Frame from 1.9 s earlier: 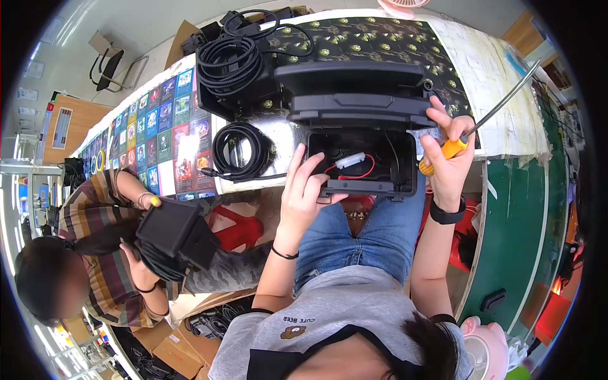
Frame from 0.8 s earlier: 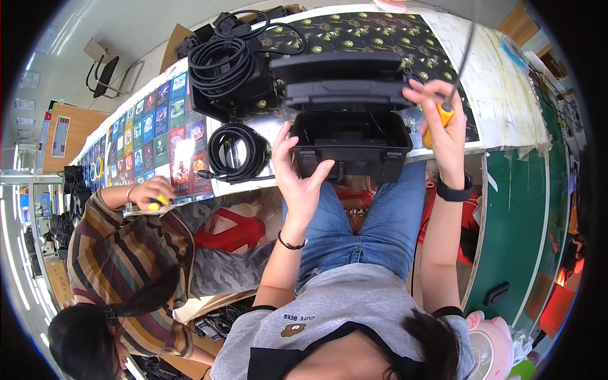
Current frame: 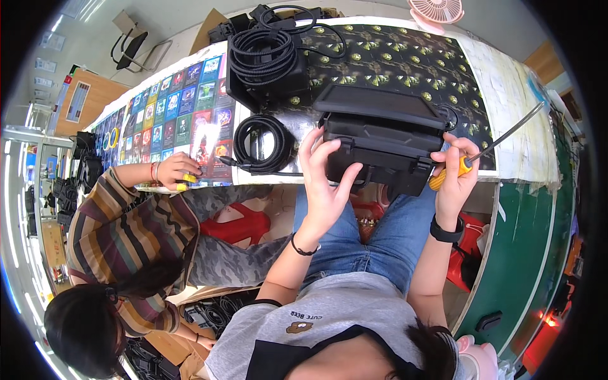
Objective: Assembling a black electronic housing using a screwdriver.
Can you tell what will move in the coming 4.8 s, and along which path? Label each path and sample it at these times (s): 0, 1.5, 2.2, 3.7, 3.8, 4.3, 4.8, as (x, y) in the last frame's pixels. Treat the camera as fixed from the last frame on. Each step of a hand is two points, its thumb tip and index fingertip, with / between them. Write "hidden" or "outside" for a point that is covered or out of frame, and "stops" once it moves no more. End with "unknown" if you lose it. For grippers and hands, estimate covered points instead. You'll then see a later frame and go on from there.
yellow-handled screwdriver: (472, 159) (417, 76) (398, 59) (399, 195) (398, 192) (392, 191) (388, 193)
black electronic housing: (380, 142) (367, 125) (377, 127) (369, 108) (369, 107) (369, 102) (364, 101)
left hand: (358, 165)/(333, 144) (350, 135)/(334, 125) (391, 101)/(391, 61) (346, 74)/(341, 57) (348, 75)/(341, 57) (344, 79)/(339, 60) (336, 79)/(331, 61)
right hand: (453, 148)/(452, 141) (417, 83)/(420, 70) (408, 68)/(408, 59) (405, 228)/(405, 208) (402, 227)/(401, 206) (404, 223)/(399, 197) (393, 234)/(384, 221)

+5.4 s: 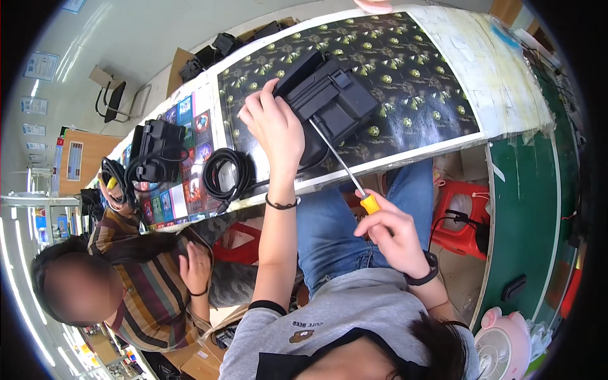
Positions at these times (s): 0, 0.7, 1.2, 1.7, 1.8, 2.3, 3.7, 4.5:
yellow-handled screwdriver: (358, 187) (425, 160) (405, 154) (420, 154) (422, 154) (466, 146) (573, 179) (552, 96)
black electronic housing: (325, 104) (288, 120) (244, 98) (238, 107) stops
coiled black cable: (228, 175) (228, 175) (228, 175) (236, 181) (250, 196) (218, 101) stops
black electronic housing: hidden hidden hidden hidden hidden hidden (579, 191) (566, 144)
left hand: (279, 101)/(275, 83) (304, 161)/(269, 133) (267, 131)/(237, 115) (217, 194)/(209, 184) (243, 202)/(225, 193) (208, 83)/(194, 67) (362, 136)/(367, 126) (370, 135)/(373, 124)
right hand: (368, 229)/(358, 226) (429, 195)/(432, 199) (412, 192)/(418, 196) (422, 186)/(428, 189) (422, 186)/(427, 189) (458, 177)/(478, 159) (568, 171)/(568, 165) (537, 88)/(528, 75)

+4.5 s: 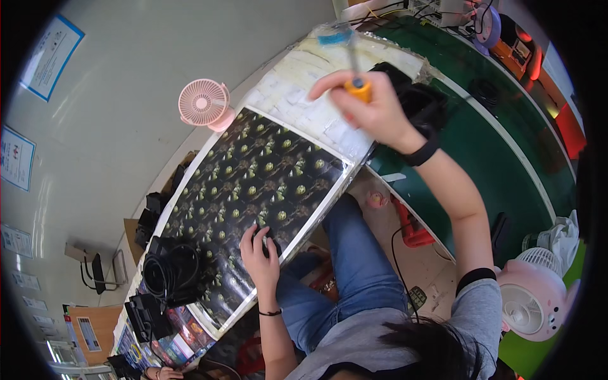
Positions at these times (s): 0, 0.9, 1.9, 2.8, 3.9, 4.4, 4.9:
yellow-handled screwdriver: (356, 78) (400, 124) (315, 204) (328, 209) (327, 211) stops
black electronic housing: (410, 100) (340, 176) (260, 246) (268, 241) (261, 251) (260, 250) (264, 247)
left hand: (269, 240)/(265, 230) (382, 229)/(363, 206) (293, 295)/(280, 299) (263, 290)/(253, 284) (265, 299)/(261, 279) (283, 293)/(263, 286) (291, 299)/(275, 294)
right hand: (334, 95)/(315, 98) (384, 132)/(380, 121) (304, 226)/(296, 206) (312, 230)/(306, 207) stops

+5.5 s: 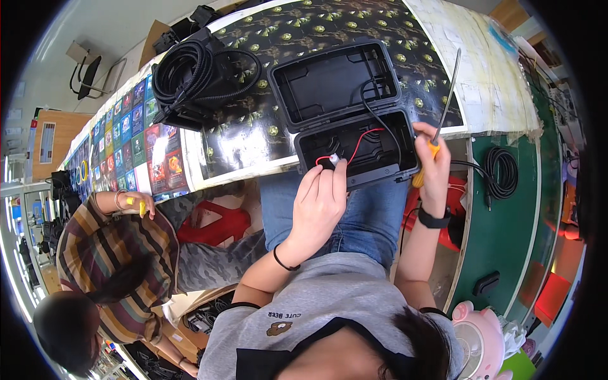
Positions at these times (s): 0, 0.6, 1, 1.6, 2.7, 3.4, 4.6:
yellow-handled screwdriver: (437, 136) (408, 45) (462, 68) (460, 69) (459, 84) (440, 95) (432, 89)
black electronic housing: (346, 119) (349, 111) (359, 93) (358, 94) (355, 107) (352, 101) (352, 101)
left hand: (341, 190)/(341, 159) (334, 179)/(336, 166) (343, 155)/(339, 140) (383, 170)/(399, 146) (342, 171)/(323, 153) (336, 129)/(294, 109) (298, 57)/(278, 20)
right hand: (418, 134)/(417, 120) (387, 52)/(385, 40) (428, 64)/(427, 59) (429, 63)/(427, 57) (432, 80)/(426, 75) (408, 96)/(410, 96) (405, 86)/(408, 90)

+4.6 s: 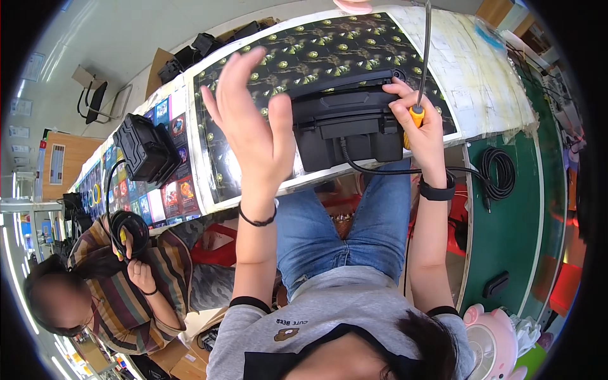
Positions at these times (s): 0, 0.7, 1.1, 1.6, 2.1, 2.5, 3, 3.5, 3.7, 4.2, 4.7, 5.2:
yellow-handled screwdriver: (419, 103) (420, 117) (407, 107) (391, 35) (345, 44) (349, 39) (408, 141) (392, 167) (387, 171) (377, 170) (365, 175) (360, 180)
black electronic housing: (346, 123) (357, 115) (359, 111) (364, 115) (349, 105) (350, 105) (348, 95) (348, 92) (348, 93) stops
left hand: (289, 92)/(270, 58) (351, 90)/(329, 68) (355, 93)/(325, 67) (356, 94)/(326, 70) (351, 87)/(330, 52) (351, 108)/(347, 56) (332, 73)/(319, 50) (319, 67)/(311, 53) (319, 68)/(311, 53) (312, 72)/(308, 55) (305, 75)/(301, 55) (307, 78)/(303, 55)
right hand: (393, 104)/(397, 107) (398, 115)/(400, 112) (388, 112)/(391, 89) (387, 39)/(390, 27) (359, 51)/(361, 45) (361, 48)/(365, 39) (416, 173)/(418, 135) (404, 191)/(406, 175) (396, 193)/(399, 181) (399, 194)/(389, 183) (372, 207)/(367, 198) (373, 205)/(366, 195)

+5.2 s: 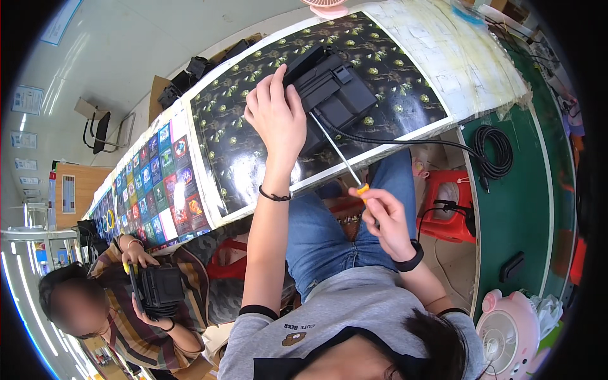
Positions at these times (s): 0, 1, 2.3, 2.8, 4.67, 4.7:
yellow-handled screwdriver: (355, 179) (391, 44) (515, 157) (452, 62) (420, 75) (423, 80)
black electronic housing: (327, 93) (335, 118) (335, 113) (253, 134) (211, 206) (211, 206)
coiled black cable: (492, 152) (492, 152) (490, 152) (407, 51) (282, 123) (282, 123)
left hand: (290, 88)/(283, 67) (288, 125)/(286, 106) (313, 117)/(306, 91) (211, 156)/(189, 148) (342, 304)/(345, 304) (342, 302)/(345, 302)
right hand: (371, 201)/(363, 192) (374, 65)/(378, 68) (480, 167)/(496, 161) (404, 100)/(420, 73) (416, 93)/(416, 91) (417, 97)/(418, 96)

